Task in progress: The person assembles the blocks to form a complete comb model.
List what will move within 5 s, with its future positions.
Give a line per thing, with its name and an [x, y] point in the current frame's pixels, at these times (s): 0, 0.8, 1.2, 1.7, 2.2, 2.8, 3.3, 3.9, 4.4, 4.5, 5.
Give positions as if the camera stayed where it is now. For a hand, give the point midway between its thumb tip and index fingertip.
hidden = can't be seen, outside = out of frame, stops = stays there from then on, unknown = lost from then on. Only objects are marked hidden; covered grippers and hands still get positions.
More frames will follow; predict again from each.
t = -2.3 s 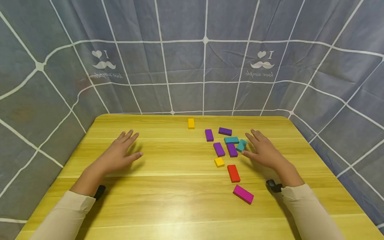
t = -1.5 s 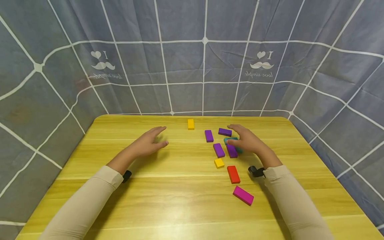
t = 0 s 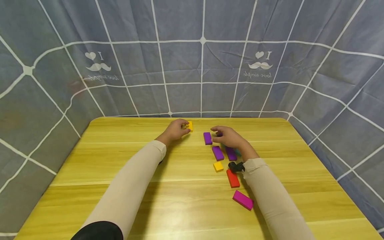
right hand: [210, 134] [204, 135] [204, 135] [205, 136] [204, 137] [205, 138] [205, 138] [204, 137] [202, 137] stops

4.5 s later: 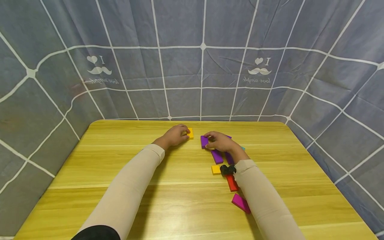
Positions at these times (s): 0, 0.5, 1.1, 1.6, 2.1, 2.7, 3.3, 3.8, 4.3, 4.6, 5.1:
purple rectangular block: [205, 142] [203, 142] [200, 143] [199, 143] [196, 144] [194, 145] [193, 146] stops
small yellow square block: [217, 169] [215, 170] [214, 169] [212, 169] [210, 169] stops
right hand: [202, 141] [201, 142] [198, 142] [197, 143] [194, 143] [192, 145] stops

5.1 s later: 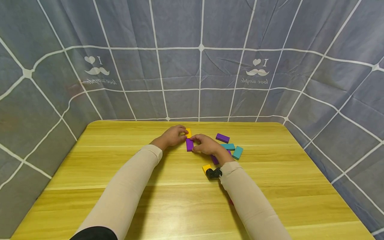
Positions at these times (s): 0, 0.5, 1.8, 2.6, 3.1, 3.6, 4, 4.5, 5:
right hand: [190, 144] [190, 144] [191, 146] [190, 146] [199, 141] [212, 148] [218, 154] [217, 156] [216, 158]

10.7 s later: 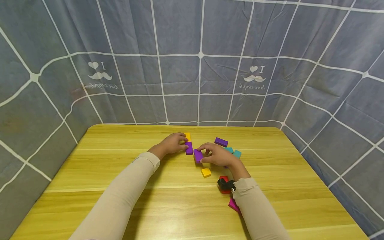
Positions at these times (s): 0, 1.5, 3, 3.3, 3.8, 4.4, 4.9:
purple rectangular block: [199, 157] [191, 163] stops
right hand: [196, 156] [189, 164] stops

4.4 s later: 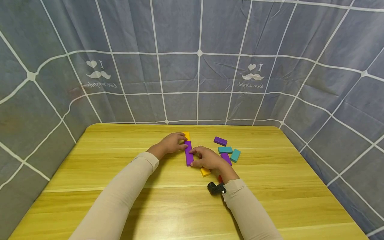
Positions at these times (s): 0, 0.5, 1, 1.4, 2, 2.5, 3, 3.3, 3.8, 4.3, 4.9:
right hand: [188, 159] [188, 159] [188, 159] [187, 159] [188, 159] [189, 159] [195, 157] [201, 161] [204, 169] stops

